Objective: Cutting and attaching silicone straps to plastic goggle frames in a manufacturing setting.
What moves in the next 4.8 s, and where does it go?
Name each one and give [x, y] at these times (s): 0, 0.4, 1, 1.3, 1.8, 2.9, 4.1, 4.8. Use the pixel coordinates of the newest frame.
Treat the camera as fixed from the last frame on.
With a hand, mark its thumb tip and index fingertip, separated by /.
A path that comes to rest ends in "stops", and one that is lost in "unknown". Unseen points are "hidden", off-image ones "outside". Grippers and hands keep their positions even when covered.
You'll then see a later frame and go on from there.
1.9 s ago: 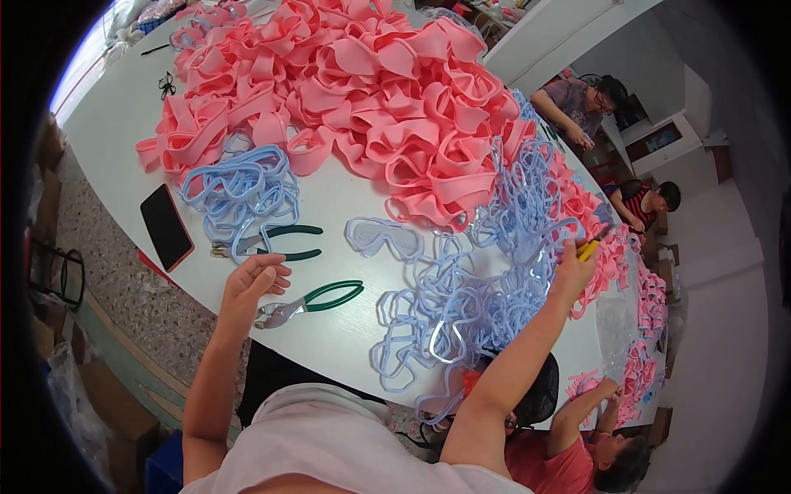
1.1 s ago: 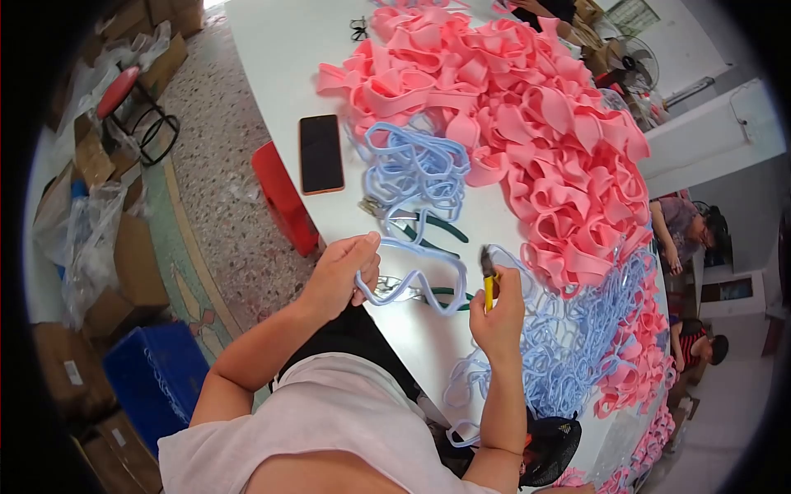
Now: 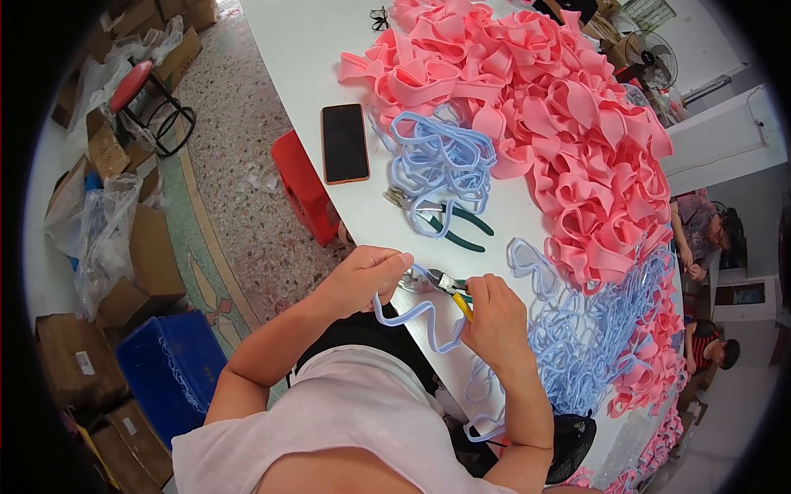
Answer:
yellow-handled cutting pliers: [455, 294] [457, 275] [568, 313] [641, 337] [662, 338] [476, 289] [458, 295] [404, 295]
light blue goggle frame: [420, 309] [398, 300] [447, 141] hidden hidden hidden hidden hidden
light blue goggle frame: hidden hidden hidden hidden [647, 328] [442, 288] [427, 316] [372, 321]
left hand: [406, 254]/[389, 282] [373, 251]/[355, 277] [434, 120]/[415, 111] [449, 182]/[443, 175] [452, 204]/[451, 204] [430, 319]/[449, 305] [401, 320]/[430, 324] [347, 329]/[379, 327]
right hand: [475, 311]/[471, 288] [465, 298]/[461, 275] [563, 329]/[574, 314] [629, 343]/[636, 344] [647, 337]/[652, 341] [506, 292]/[495, 265] [482, 296]/[479, 283] [427, 295]/[415, 277]

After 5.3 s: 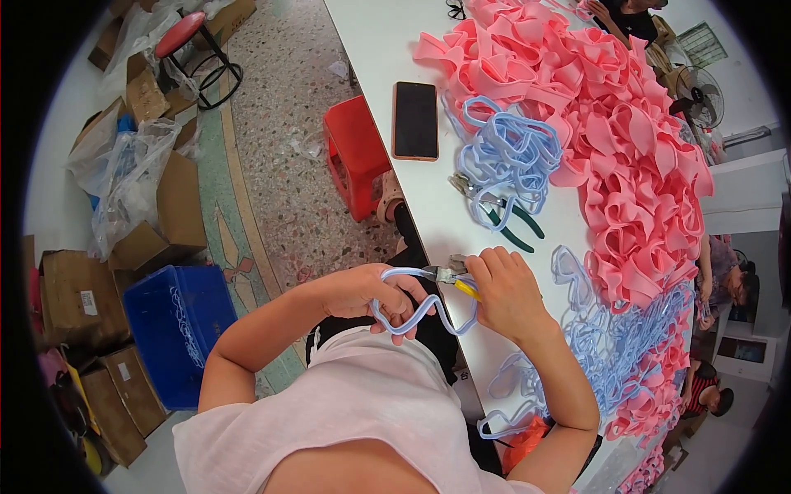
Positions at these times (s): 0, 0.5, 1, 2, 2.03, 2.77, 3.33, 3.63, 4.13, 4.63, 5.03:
yellow-handled cutting pliers: [457, 282] [438, 282] [443, 280] [494, 290] [495, 289] [491, 295] [492, 294] [491, 296] [563, 271] [577, 286] [627, 304]
light blue goggle frame: [425, 301] [411, 303] [416, 299] [461, 303] [461, 303] [459, 309] [459, 307] [459, 311] [468, 282] [525, 214] [517, 191]
left hand: [398, 309]/[427, 310] [385, 311]/[411, 310] [388, 301]/[411, 309] [437, 304]/[463, 310] [436, 304]/[463, 310] [436, 311]/[459, 318] [433, 310]/[460, 316] [432, 313]/[459, 319] [436, 304]/[465, 293] [510, 200]/[524, 198] [527, 146]/[533, 126]
right hand: [479, 287]/[472, 266] [458, 285]/[456, 273] [463, 290]/[456, 274] [516, 301]/[514, 279] [516, 301]/[515, 278] [511, 301]/[512, 289] [511, 300]/[513, 284] [511, 300]/[514, 289] [559, 289]/[566, 262] [572, 302]/[583, 280] [620, 321]/[629, 314]

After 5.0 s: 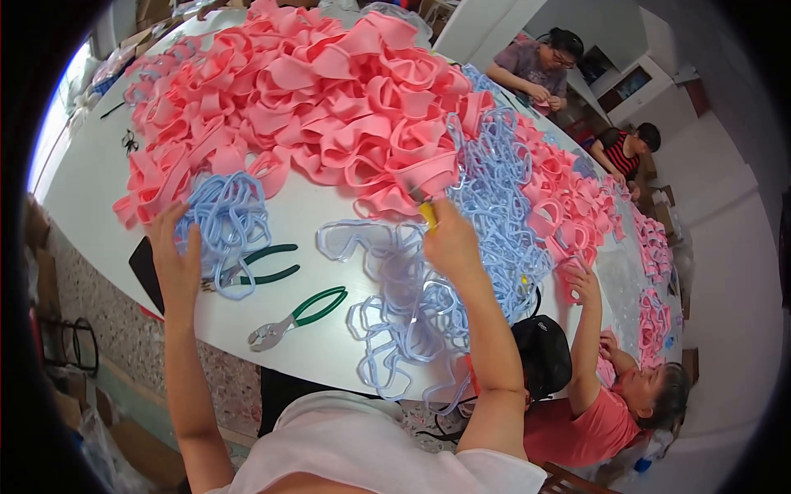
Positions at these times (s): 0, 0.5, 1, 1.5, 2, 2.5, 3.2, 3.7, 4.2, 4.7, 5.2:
yellow-handled cutting pliers: [424, 206] [525, 186] [539, 183] [565, 170] [576, 164] [471, 159] [266, 297] [265, 314] [251, 332] [214, 330] [243, 242]
light blue goggle frame: [230, 253] [267, 242] stops
light blue goggle frame: hidden hidden hidden [540, 192] [550, 154] [390, 173] [235, 338] [244, 350] [234, 370] [221, 398] [227, 238]
left hand: [192, 227]/[184, 207] [233, 294]/[231, 273] [232, 299]/[231, 281] [218, 303]/[217, 286] [210, 314]/[208, 296] [264, 311]/[260, 271] [185, 327]/[194, 316] [189, 334]/[199, 322] [182, 360]/[189, 350] [171, 401]/[178, 395] [167, 363]/[176, 345]
right hand: [434, 225]/[436, 210] [520, 198]/[528, 196] [524, 183]/[521, 190] [545, 170]/[553, 169] [552, 155]/[563, 154] [444, 180]/[453, 154] [295, 301]/[263, 278] [294, 314]/[261, 297] [271, 331]/[252, 324] [233, 348]/[216, 342] [238, 266]/[238, 257]

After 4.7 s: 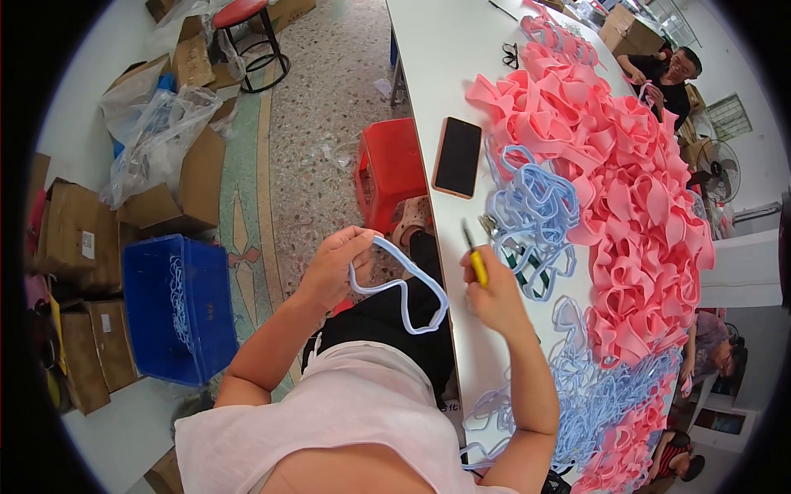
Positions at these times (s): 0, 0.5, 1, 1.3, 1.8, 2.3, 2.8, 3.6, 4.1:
yellow-handled cutting pliers: [476, 259] [561, 254] [627, 354] [616, 425] [611, 419] [643, 453] [620, 340] [521, 310] [511, 308]
light blue goggle frame: [399, 285] [547, 232] [578, 213] stops
light blue goggle frame: hidden hidden hidden hidden hidden [641, 435] [585, 358] [486, 272] [484, 288]
left hand: [367, 231]/[378, 237] [424, 222]/[435, 220] [483, 250]/[488, 240] [493, 259]/[496, 247] [499, 264]/[501, 253] [491, 260]/[494, 250] [556, 327]/[560, 327] [497, 326]/[508, 295] [488, 340]/[500, 306]
right hand: [468, 284]/[465, 265] [543, 260]/[545, 253] [620, 355]/[628, 353] [611, 424]/[611, 427] [601, 417]/[604, 423] [648, 434]/[649, 439] [602, 359]/[602, 338] [512, 326]/[530, 304] [499, 327]/[523, 299]

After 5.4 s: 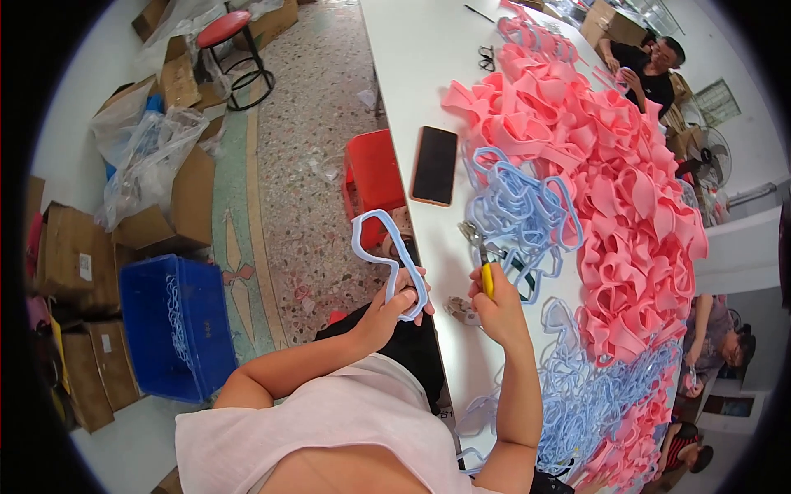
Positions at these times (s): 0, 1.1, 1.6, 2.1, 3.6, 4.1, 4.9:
yellow-handled cutting pliers: [486, 272] [479, 291] [472, 290] [532, 299] [628, 414] [584, 431] [630, 432]
light blue goggle frame: [389, 263] [444, 275] [435, 279] [480, 241] hidden hidden hidden
left hand: [411, 290]/[423, 271] [464, 329]/[476, 291] [458, 331]/[470, 288] [491, 265]/[506, 255] [484, 256]/[497, 261] [506, 293]/[512, 297] [442, 453]/[473, 464]
right hand: [483, 296]/[477, 278] [480, 314]/[494, 283] [470, 305]/[485, 290] [525, 319]/[532, 297] [620, 411]/[624, 413] [567, 441]/[575, 436] [614, 432]/[623, 431]

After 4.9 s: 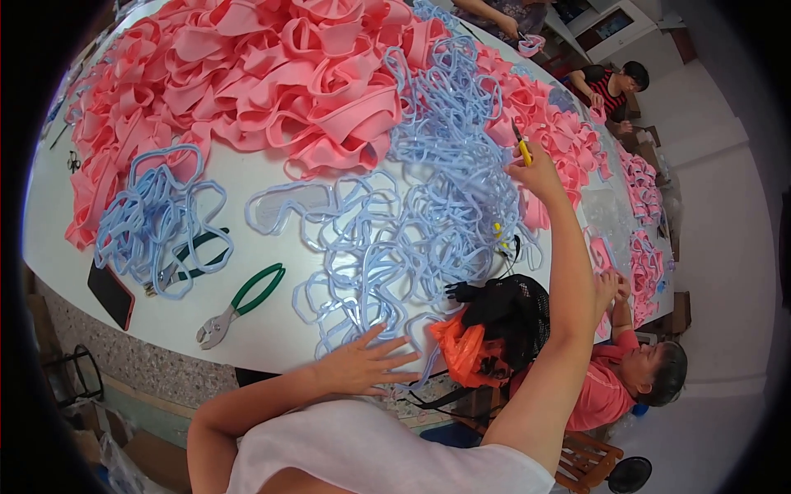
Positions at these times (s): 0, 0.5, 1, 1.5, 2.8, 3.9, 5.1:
yellow-handled cutting pliers: [523, 148] [538, 175] [506, 168] [485, 170] [181, 334] [189, 346] [198, 377]
light blue goggle frame: [418, 356] [409, 333] [400, 295] [337, 261] [196, 394] [183, 362] [195, 402]
left hand: [385, 397]/[416, 372] [406, 358]/[411, 341] [408, 342]/[401, 326] [264, 252]/[288, 291] [144, 428]/[222, 412] [209, 381]/[191, 360] [198, 399]/[196, 388]
right hand: [507, 169]/[516, 155] [524, 188]/[530, 177] [492, 184]/[495, 170] [465, 191]/[467, 177] [188, 332]/[161, 347] [208, 354]/[175, 335] [206, 371]/[195, 367]

